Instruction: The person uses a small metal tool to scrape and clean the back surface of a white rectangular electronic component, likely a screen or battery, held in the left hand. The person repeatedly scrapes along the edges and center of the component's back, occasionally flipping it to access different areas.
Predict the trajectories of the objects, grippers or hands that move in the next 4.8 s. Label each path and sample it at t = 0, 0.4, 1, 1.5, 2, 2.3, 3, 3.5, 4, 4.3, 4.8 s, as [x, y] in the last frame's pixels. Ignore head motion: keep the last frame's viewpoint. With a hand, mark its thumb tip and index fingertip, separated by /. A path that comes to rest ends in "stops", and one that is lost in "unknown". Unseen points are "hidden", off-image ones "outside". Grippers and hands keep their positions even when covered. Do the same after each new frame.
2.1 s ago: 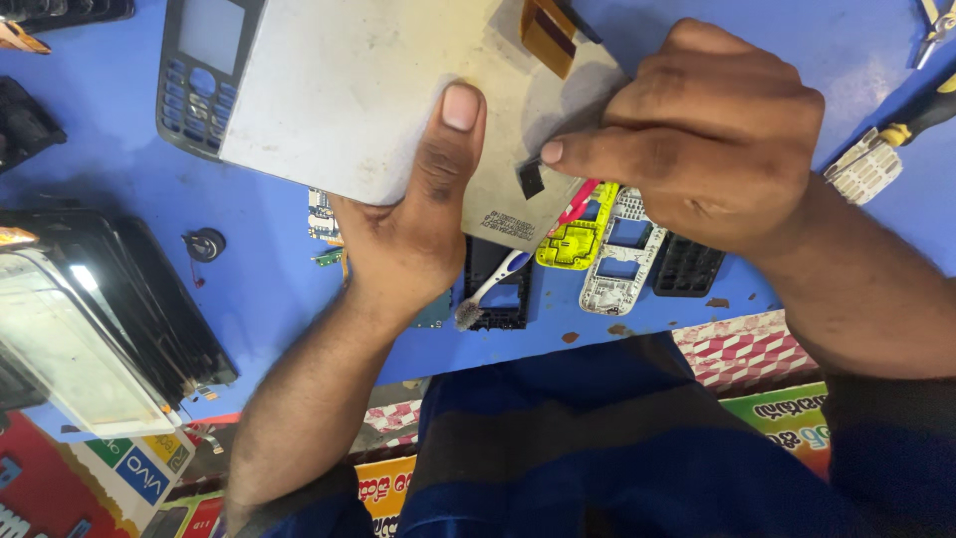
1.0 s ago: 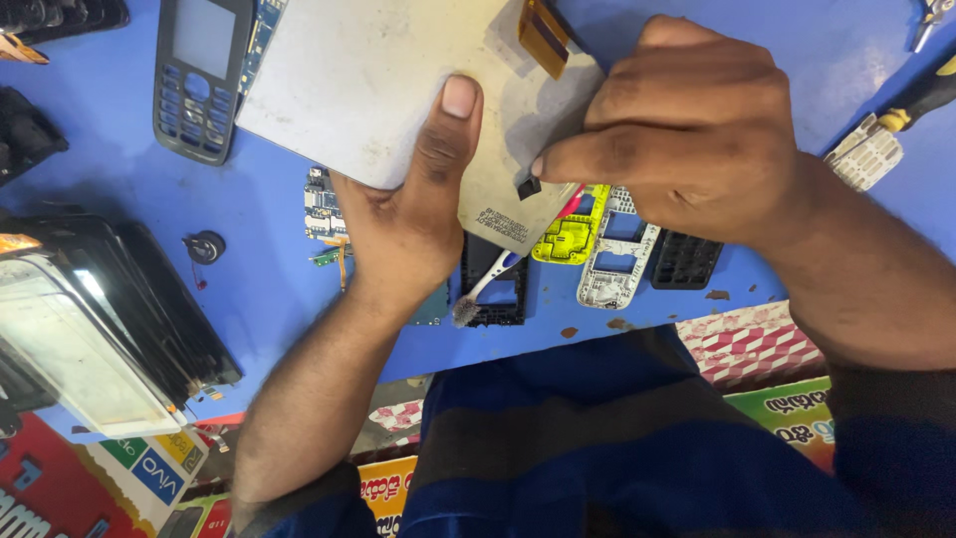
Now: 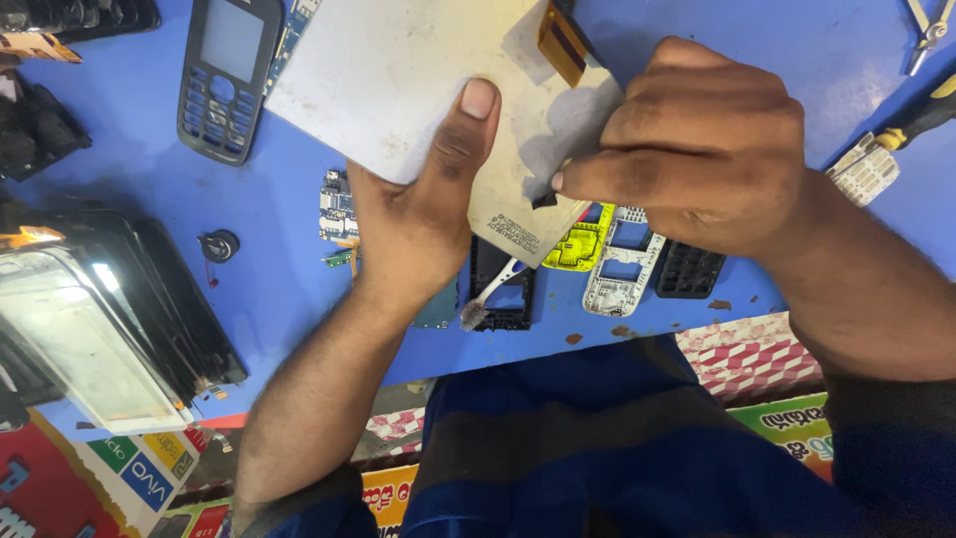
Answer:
white rectangular LCD panel: [441, 90] [441, 87] [436, 78] [443, 76] [447, 76] [441, 78] [368, 25] [387, 63] [388, 85] [378, 80] [377, 75]
small metal blade: [550, 190] [559, 210] [550, 213] [551, 184] [552, 186] [561, 201] hidden hidden [626, 37] [576, 76] [547, 113]
small black foam pad: [542, 200] [543, 215] [537, 202] [540, 185] [544, 197] [547, 213] [520, 99] outside stops
left hand: [476, 101]/[485, 101] [479, 96]/[486, 87] [472, 95]/[474, 87] [482, 99]/[487, 92] [483, 104]/[491, 104] [475, 99]/[482, 89] [369, 52]/[366, 17] [362, 95]/[367, 46] [380, 107]/[363, 49] [377, 104]/[358, 46] [371, 97]/[353, 45]
right hand: [582, 161]/[567, 178] [594, 179]/[580, 199] [578, 189]/[566, 203] [594, 150]/[571, 177] [588, 151]/[567, 177] [594, 161]/[581, 188] [628, 148]/[627, 127] [643, 99]/[665, 96] [672, 58]/[661, 39] [656, 75]/[635, 51] [638, 102]/[597, 82]

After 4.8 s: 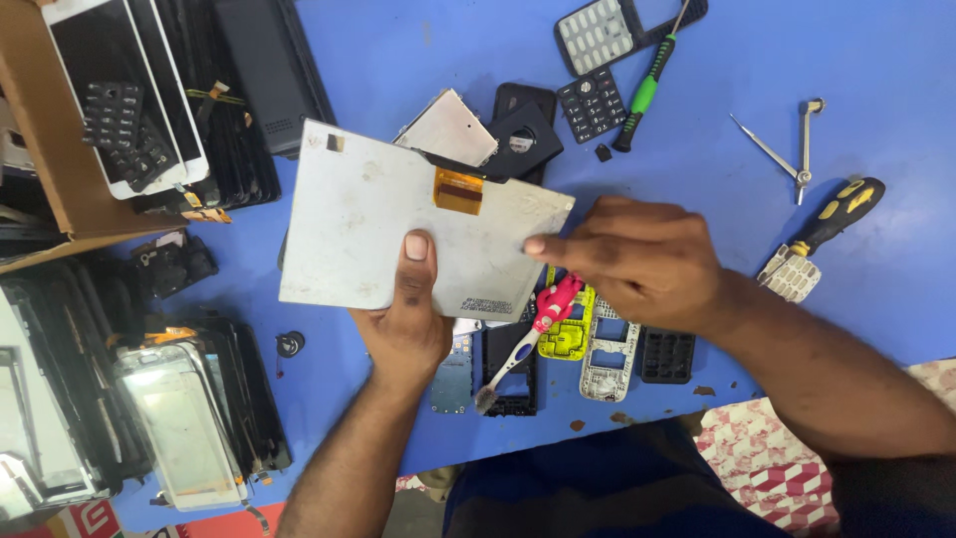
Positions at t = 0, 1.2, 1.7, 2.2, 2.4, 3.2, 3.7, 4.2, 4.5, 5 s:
white rectangular LCD panel: [420, 229] [404, 221] [401, 221] [407, 220] [405, 223] [407, 221] [405, 217] [406, 213] [405, 211] [396, 216]
small metal blade: [524, 250] [541, 240] [529, 255] [521, 264] [514, 270] [510, 279] [513, 273] [536, 233] [556, 249] [588, 209]
left hand: [416, 242]/[405, 211] [407, 237]/[388, 209] [406, 232]/[388, 204] [409, 230]/[397, 206] [408, 231]/[398, 207] [412, 233]/[400, 215] [413, 231]/[404, 212] [414, 226]/[408, 206] [412, 226]/[398, 201] [395, 229]/[384, 203]
right hand: [584, 241]/[549, 233] [573, 245]/[547, 236] [570, 248]/[541, 251] [560, 254]/[532, 249] [558, 262]/[532, 253] [559, 269]/[531, 262] [536, 284]/[503, 277] [551, 255]/[519, 244] [585, 258]/[561, 250] [613, 220]/[595, 196]

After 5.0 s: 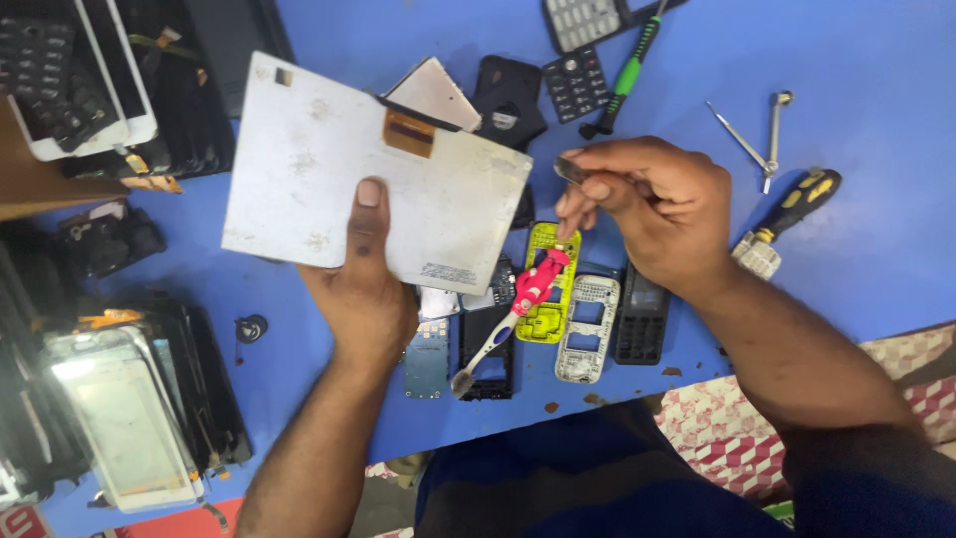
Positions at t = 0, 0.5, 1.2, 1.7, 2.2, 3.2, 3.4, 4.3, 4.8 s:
white rectangular LCD panel: [369, 179] [401, 217] [332, 131] [312, 133] [213, 203] [220, 212] [326, 207] [351, 213] [354, 213]
small metal blade: [571, 172] [600, 114] [872, 320] hidden hidden [674, 148] [581, 177] [534, 198] [531, 210]
left hand: [368, 192]/[355, 167] [431, 181]/[397, 131] [315, 150]/[295, 108] [306, 178]/[302, 137] [183, 248]/[206, 186] [220, 253]/[243, 216] [324, 240]/[307, 204] [365, 238]/[323, 196] [372, 237]/[326, 192]
right hand: [596, 183]/[578, 159] [619, 139]/[617, 100] [951, 276]/[943, 295] [855, 250]/[855, 260] [886, 266]/[888, 271] [642, 112]/[646, 95] [597, 152]/[595, 131] [555, 199]/[563, 201] [549, 213]/[556, 209]

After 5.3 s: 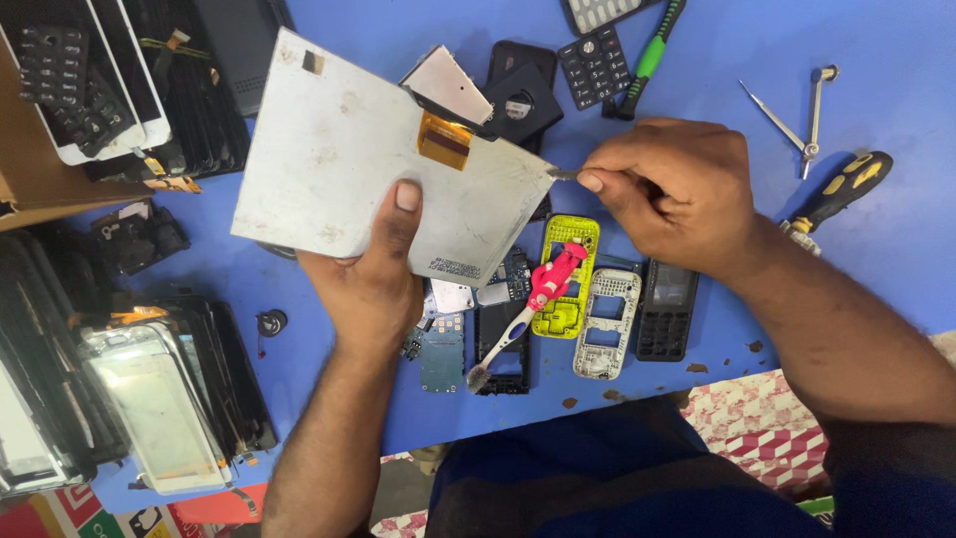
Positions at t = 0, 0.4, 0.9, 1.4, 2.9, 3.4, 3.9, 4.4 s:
white rectangular LCD panel: [387, 169] [385, 169] [384, 162] [407, 161] [451, 163] [451, 170] stops
small metal blade: [563, 173] [557, 180] [553, 227] [558, 199] [538, 236] [538, 241] stops
left hand: [407, 193]/[363, 151] [404, 191]/[356, 147] [396, 187]/[354, 146] [421, 193]/[384, 145] [466, 215]/[451, 191] stops
right hand: [584, 173]/[595, 172] [572, 182]/[585, 176] [571, 225]/[574, 218] [586, 190]/[584, 184] [592, 223]/[552, 234] [579, 245]/[548, 250] [591, 227]/[559, 233] [587, 222]/[557, 233]

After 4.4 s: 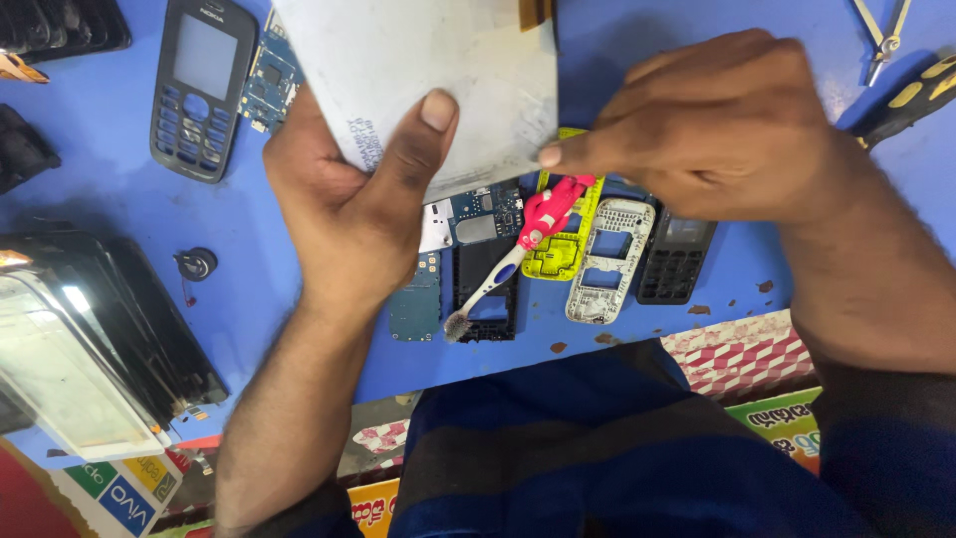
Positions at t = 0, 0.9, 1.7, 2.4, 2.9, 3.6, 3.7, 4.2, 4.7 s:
white rectangular LCD panel: [423, 42] [417, 40] [385, 34] outside outside outside outside outside [339, 15]
small metal blade: [538, 158] hidden hidden hidden [573, 63] [547, 60] [566, 40] [573, 36] [561, 31]
left hand: [439, 106]/[413, 77] [432, 102]/[409, 78] [405, 96]/[379, 58] [386, 88]/[359, 29] [393, 99]/[379, 43] [446, 119]/[432, 92] [448, 118]/[436, 94] [448, 119]/[443, 104] [463, 130]/[462, 126]
right hand: [608, 127]/[568, 143] [599, 141]/[565, 154] [600, 136]/[568, 147] [604, 95]/[561, 104] [625, 73]/[584, 59] [621, 58]/[582, 42] [620, 56]/[579, 42] [613, 53]/[574, 36] [602, 60]/[569, 38]

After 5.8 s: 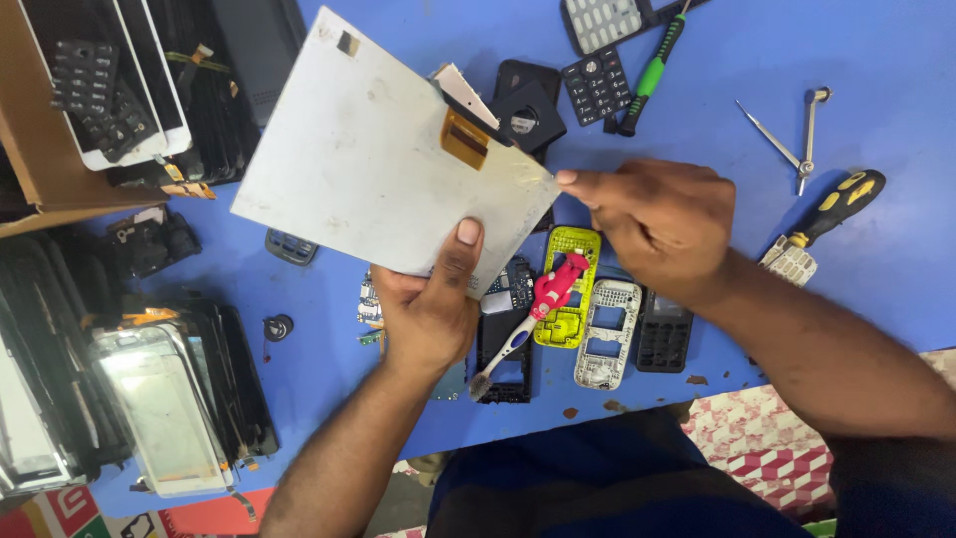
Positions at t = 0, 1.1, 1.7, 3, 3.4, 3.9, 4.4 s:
small metal blade: [556, 181] [533, 213] [518, 234] hidden hidden [490, 277] [645, 134]
left hand: [469, 228]/[459, 205] [471, 228]/[469, 215] [474, 226]/[473, 210] [472, 217]/[474, 197] [466, 214]/[465, 194] [463, 217]/[463, 183] [461, 214]/[451, 178]
right hand: [582, 197]/[556, 186] [579, 219]/[544, 207] [573, 224]/[543, 218] [532, 247]/[510, 240] [538, 251]/[511, 247] [545, 255]/[521, 250] [679, 146]/[668, 121]

